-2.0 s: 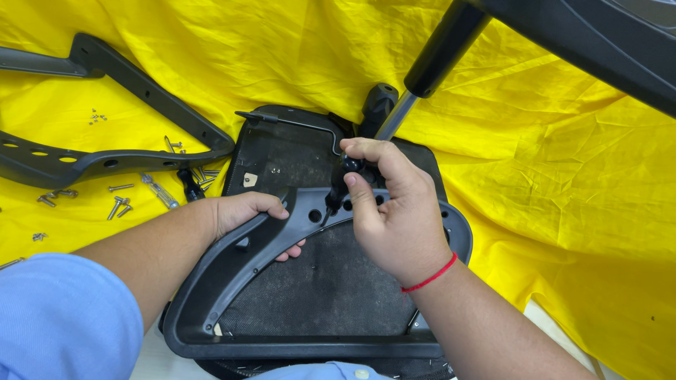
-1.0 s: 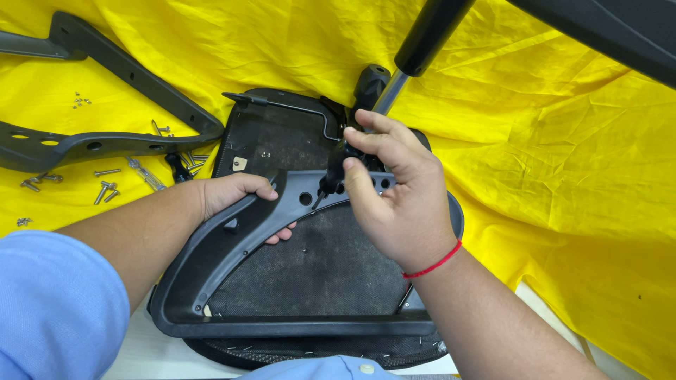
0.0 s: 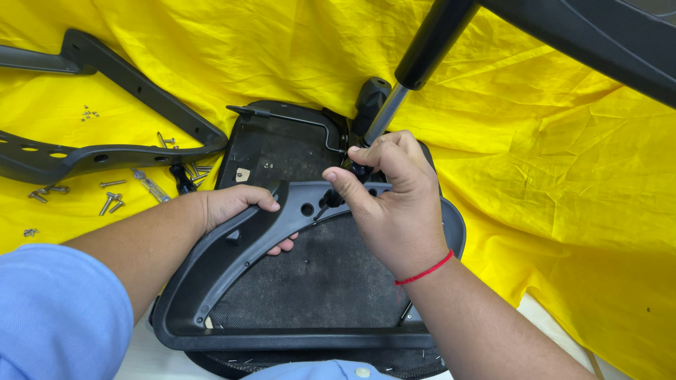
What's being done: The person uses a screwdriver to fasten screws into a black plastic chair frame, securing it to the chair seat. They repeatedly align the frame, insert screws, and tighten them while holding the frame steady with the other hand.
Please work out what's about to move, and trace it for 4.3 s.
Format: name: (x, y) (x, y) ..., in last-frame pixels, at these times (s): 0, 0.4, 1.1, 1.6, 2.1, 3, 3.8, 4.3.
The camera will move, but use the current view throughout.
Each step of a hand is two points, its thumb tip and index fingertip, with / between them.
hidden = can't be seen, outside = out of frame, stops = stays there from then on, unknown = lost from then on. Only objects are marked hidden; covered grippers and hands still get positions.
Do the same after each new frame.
black-handled screwdriver: (334, 196) (333, 186) (339, 186) (338, 183) (348, 185) (362, 229) (321, 251) (321, 251)
left hand: (276, 206)/(295, 228) (277, 205)/(295, 229) (276, 206)/(293, 230) (276, 206)/(293, 228) (274, 206)/(285, 227) (297, 209)/(307, 181) (305, 207)/(310, 188) (298, 212)/(304, 215)
right hand: (337, 171)/(351, 155) (343, 171)/(348, 143) (350, 170)/(355, 145) (350, 177)/(354, 146) (356, 183)/(357, 148) (394, 198)/(407, 192) (341, 212)/(325, 220) (331, 208)/(322, 210)

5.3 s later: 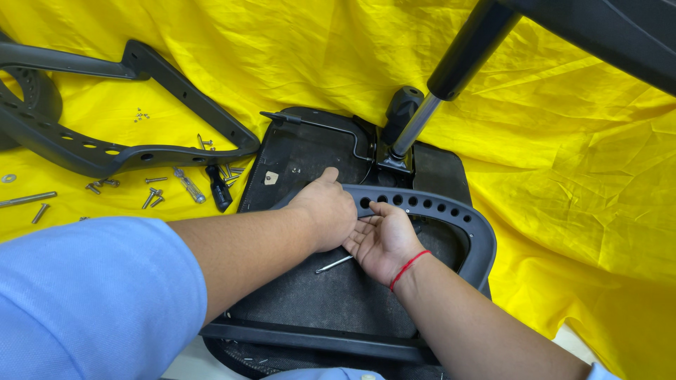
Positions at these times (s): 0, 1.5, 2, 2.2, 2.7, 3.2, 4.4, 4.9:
black-handled screwdriver: (344, 260) (344, 260) (378, 254) (384, 258) (389, 243) (369, 228) (407, 183) (405, 177)
black plastic armrest frame with holes: (356, 202) (316, 221) (324, 218) (323, 218) (341, 218) (283, 241) (322, 201) (322, 199)
left hand: (335, 228)/(328, 224) (320, 165)/(320, 155) (342, 203)/(350, 180) (359, 223)/(367, 187) (356, 223)/(360, 192) (319, 230)/(315, 188) (344, 204)/(336, 187) (342, 208)/(335, 186)
right hand: (372, 202)/(348, 212) (394, 197)/(362, 220) (415, 261)/(398, 233) (413, 269)/(408, 243) (416, 263)/(415, 236) (405, 238)/(396, 212) (402, 182)/(426, 168) (392, 181)/(421, 163)

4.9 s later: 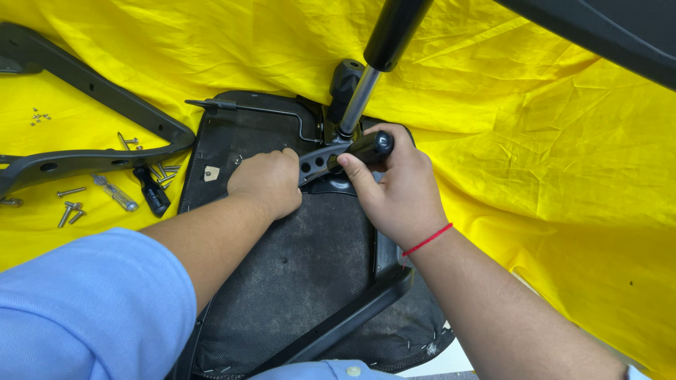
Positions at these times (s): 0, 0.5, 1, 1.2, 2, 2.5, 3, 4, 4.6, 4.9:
black-handled screwdriver: (354, 154) (338, 142) (332, 146) (323, 152) (324, 147) (327, 145) (317, 143) (325, 135) (320, 137) (317, 134)
right hand: (341, 160)/(368, 139) (326, 159)/(342, 119) (323, 158)/(312, 134) (310, 144)/(310, 118) (320, 147)/(320, 122) (308, 133)/(340, 118) (299, 148)/(318, 133) (304, 142)/(331, 129) (300, 142)/(318, 125) (315, 139)/(314, 113)

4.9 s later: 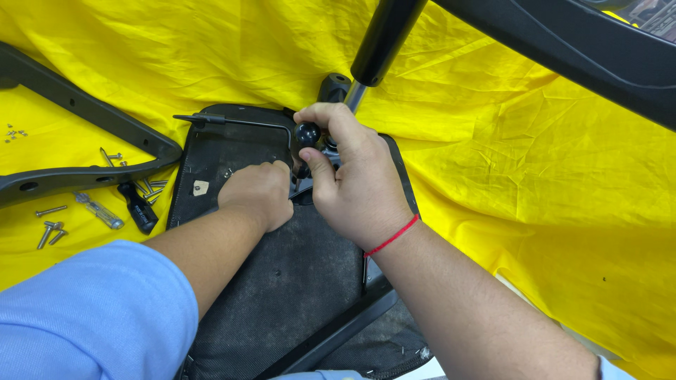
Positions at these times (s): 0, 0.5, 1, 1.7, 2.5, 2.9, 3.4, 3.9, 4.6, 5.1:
right hand: (303, 150)/(302, 125) (300, 148)/(306, 121) (292, 143)/(311, 131) (288, 146)/(314, 138) (289, 149)/(312, 135) (301, 151)/(305, 123) (289, 158)/(298, 137) (285, 154)/(308, 142) (296, 156)/(319, 143) (288, 154)/(313, 143)

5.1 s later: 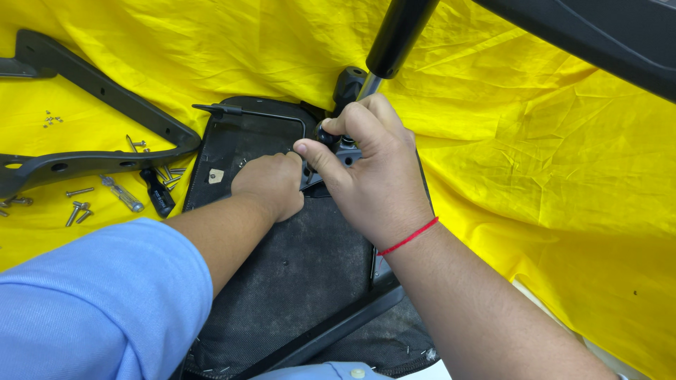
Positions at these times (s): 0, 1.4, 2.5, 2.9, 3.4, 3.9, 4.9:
black-handled screwdriver: (324, 142) (305, 144) (304, 148) (305, 145) (312, 146) (314, 151) (364, 219)
right hand: (304, 145)/(329, 135) (292, 148)/(303, 126) (292, 151)/(302, 131) (293, 150)/(306, 128) (300, 150)/(310, 133) (306, 163)/(310, 135) (396, 184)/(411, 179)

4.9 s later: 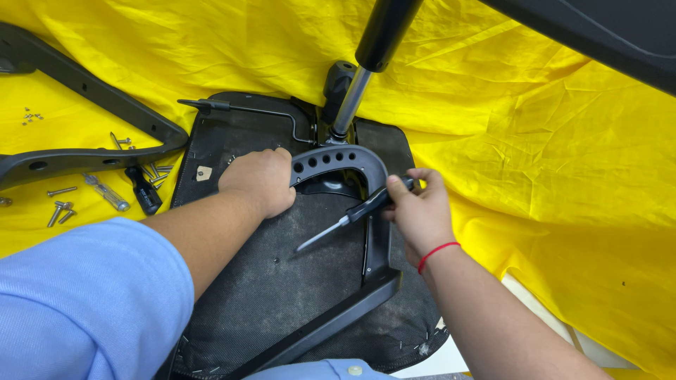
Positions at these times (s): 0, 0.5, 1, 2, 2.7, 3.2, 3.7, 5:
black-handled screwdriver: (357, 213) (286, 256) (291, 254) (291, 254) (291, 254) (299, 240) (302, 247) (371, 175)
black plastic armrest frame with holes: (268, 186) (266, 188) (266, 187) (269, 192) (223, 231) (223, 231) (223, 231) (230, 234)
left hand: (288, 190)/(277, 170) (289, 193)/(276, 172) (289, 193)/(278, 172) (308, 184)/(307, 160) (283, 155)/(281, 153) (216, 142)/(218, 141) (220, 151)/(226, 148) (279, 193)/(266, 161)
right hand: (390, 178)/(404, 172) (304, 212)/(319, 202) (305, 187)/(307, 187) (317, 177)/(319, 187) (304, 189)/(296, 185) (326, 245)/(299, 231) (329, 248)/(299, 237) (362, 210)/(384, 193)

